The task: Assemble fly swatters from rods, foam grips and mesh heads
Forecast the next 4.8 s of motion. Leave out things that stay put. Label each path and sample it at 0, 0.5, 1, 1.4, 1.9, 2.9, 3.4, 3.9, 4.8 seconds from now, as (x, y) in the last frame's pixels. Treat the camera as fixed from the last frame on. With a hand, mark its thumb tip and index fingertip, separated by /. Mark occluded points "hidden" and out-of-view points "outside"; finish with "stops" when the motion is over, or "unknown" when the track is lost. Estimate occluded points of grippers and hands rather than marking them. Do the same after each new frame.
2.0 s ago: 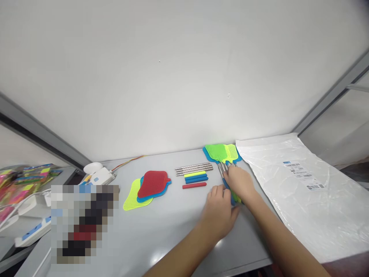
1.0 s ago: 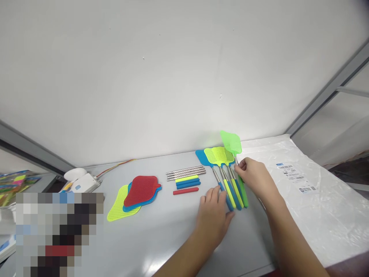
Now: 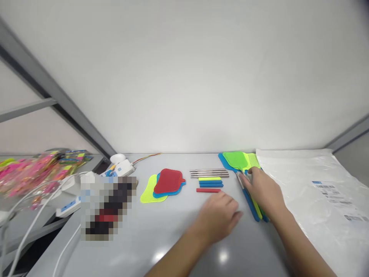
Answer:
red foam grip: (208, 190) (210, 193) (212, 195) (192, 211) (195, 220) hidden hidden hidden hidden
telescopic metal rod: (208, 170) (197, 175) (197, 151) (209, 205) (192, 230) (206, 208) (203, 209) (200, 204) (195, 196)
left hand: (240, 215)/(237, 212) (200, 203)/(200, 197) (194, 200)/(198, 199) (185, 219)/(188, 213) (199, 228)/(201, 222) (202, 218)/(206, 218) (201, 217)/(208, 218) (198, 217)/(204, 222) (196, 219)/(203, 221)
right hand: (243, 174)/(249, 175) (190, 170)/(192, 172) (197, 154)/(195, 153) (231, 188)/(228, 190) (226, 191)/(225, 225) (216, 173)/(222, 203) (204, 188)/(210, 212) (196, 192)/(203, 212) (189, 202)/(198, 218)

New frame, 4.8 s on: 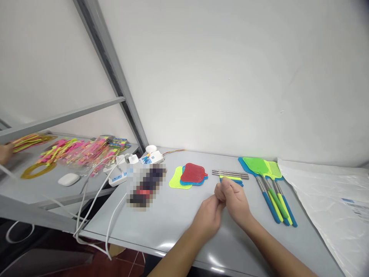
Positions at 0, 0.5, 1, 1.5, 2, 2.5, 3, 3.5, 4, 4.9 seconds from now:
red foam grip: hidden (188, 207) (183, 207) (192, 210) (199, 204) (178, 217) (174, 224) (201, 223) (204, 240) (205, 231)
telescopic metal rod: (221, 183) (189, 184) (182, 180) (202, 185) (214, 180) (185, 180) (180, 187) (207, 193) (215, 198) (217, 197)
red mesh swatter head: (193, 173) (190, 174) (192, 176) (188, 177) (188, 177) (188, 177) (194, 171) (220, 162) (231, 167) (228, 168)
left hand: (221, 202)/(227, 206) (191, 197)/(193, 209) (182, 191)/(190, 199) (189, 198)/(201, 209) (191, 212)/(190, 230) (181, 190)/(186, 201) (179, 194)/(188, 200) (205, 203)/(214, 212) (213, 209)/(222, 218) (214, 202)/(219, 216)
right hand: (223, 182)/(227, 197) (192, 170)/(199, 167) (192, 173)/(199, 170) (211, 160)/(206, 174) (220, 160)/(220, 173) (191, 164)/(182, 170) (192, 170)/(197, 165) (226, 160)/(222, 161) (238, 167)/(234, 163) (233, 167)/(230, 166)

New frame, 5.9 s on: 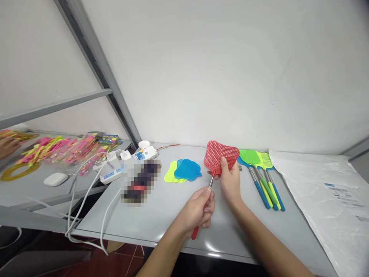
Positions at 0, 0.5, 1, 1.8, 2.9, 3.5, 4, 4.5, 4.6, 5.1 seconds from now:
red foam grip: (198, 222) (205, 210) (211, 200) (267, 218) hidden (288, 211) (288, 212) (327, 231) (327, 229) (279, 193)
telescopic metal rod: (211, 182) (200, 179) (198, 192) (201, 185) (190, 167) (182, 165) (177, 159) (203, 163) (202, 158) (198, 142)
red mesh swatter head: (220, 158) (180, 155) (168, 171) (161, 166) (130, 132) (97, 123) (91, 111) (128, 114) (129, 109) (130, 89)
left hand: (210, 187)/(213, 202) (199, 183)/(209, 177) (186, 182)/(195, 185) (181, 174)/(188, 178) (207, 171)/(216, 176) (174, 159)/(185, 163) (185, 157)/(195, 165) (199, 154)/(207, 161) (206, 156)/(216, 160) (220, 148)/(228, 154)
right hand: (225, 157)/(222, 159) (208, 189)/(206, 192) (207, 199)/(205, 204) (215, 194)/(219, 204) (228, 189)/(229, 197) (244, 196)/(241, 201) (243, 193)/(241, 197) (272, 206)/(267, 203) (273, 204)/(269, 202) (276, 193)/(275, 197)

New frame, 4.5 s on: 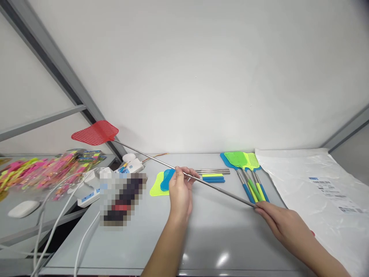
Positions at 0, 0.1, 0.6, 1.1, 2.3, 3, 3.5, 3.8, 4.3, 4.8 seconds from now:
red foam grip: (311, 232) (312, 231) (272, 196) (269, 198) (241, 208) (235, 207) (228, 210) (231, 206) (270, 179) (259, 184)
telescopic metal rod: (186, 174) (186, 169) (182, 153) (180, 149) (199, 166) (208, 184) (215, 196) (219, 192) (263, 169) (253, 174)
red mesh swatter head: (96, 133) (97, 128) (92, 109) (106, 105) (144, 110) (167, 146) (187, 166) (194, 163) (249, 150) (243, 156)
left hand: (178, 166)/(188, 172) (186, 167)/(197, 170) (198, 158)/(208, 163) (202, 158)/(210, 164) (224, 183)/(236, 187) (210, 182)/(217, 180) unknown
right hand: (259, 211)/(255, 209) (260, 209)/(256, 206) (261, 197)/(262, 201) (260, 201)/(255, 201) (236, 208)/(235, 217) (231, 207)/(232, 217) (225, 209)/(228, 221) (227, 205)/(224, 210) (267, 179)/(265, 186) (257, 180)/(256, 183)

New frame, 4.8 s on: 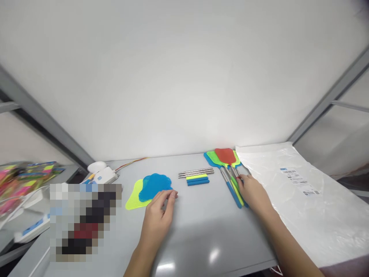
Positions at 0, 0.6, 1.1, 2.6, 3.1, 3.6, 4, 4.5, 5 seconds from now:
red foam grip: (241, 183) (243, 194) stops
telescopic metal rod: (195, 170) (195, 170) (191, 171) (191, 181) (191, 192) (196, 199) (196, 199) (191, 206) (140, 201)
blue foam grip: (198, 182) (198, 182) (201, 185) (178, 221) hidden hidden hidden hidden (141, 227)
left hand: (174, 196)/(177, 196) (161, 220)/(168, 214) (192, 191)/(192, 191) (180, 220)/(179, 221) (179, 218)/(185, 217) (178, 219)/(190, 215) (178, 218)/(190, 214) (177, 223)/(188, 214) (137, 226)/(141, 220)
right hand: (239, 177)/(238, 181) (191, 171)/(192, 174) (188, 170)/(189, 172) (173, 172)/(181, 195) (164, 199)/(176, 214) (170, 204)/(175, 218) (172, 206)/(175, 219) (165, 216)/(169, 229) (152, 205)/(153, 184)

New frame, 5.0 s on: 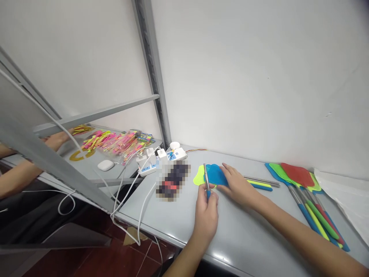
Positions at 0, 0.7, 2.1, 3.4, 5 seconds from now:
telescopic metal rod: (206, 178) (224, 193) (245, 207) (247, 187) (224, 184)
blue foam grip: (209, 197) hidden hidden (268, 232) (273, 233)
blue mesh swatter head: (217, 175) (247, 152) (270, 175) (226, 148) (168, 129)
left hand: (216, 192)/(216, 190) (226, 205)/(227, 219) (240, 215)/(246, 230) (254, 196)/(264, 202) (201, 157)/(208, 164)
right hand: (220, 184)/(220, 168) (260, 165)/(257, 176) (271, 188)/(279, 204) (265, 217)/(260, 224) (271, 234)/(283, 253)

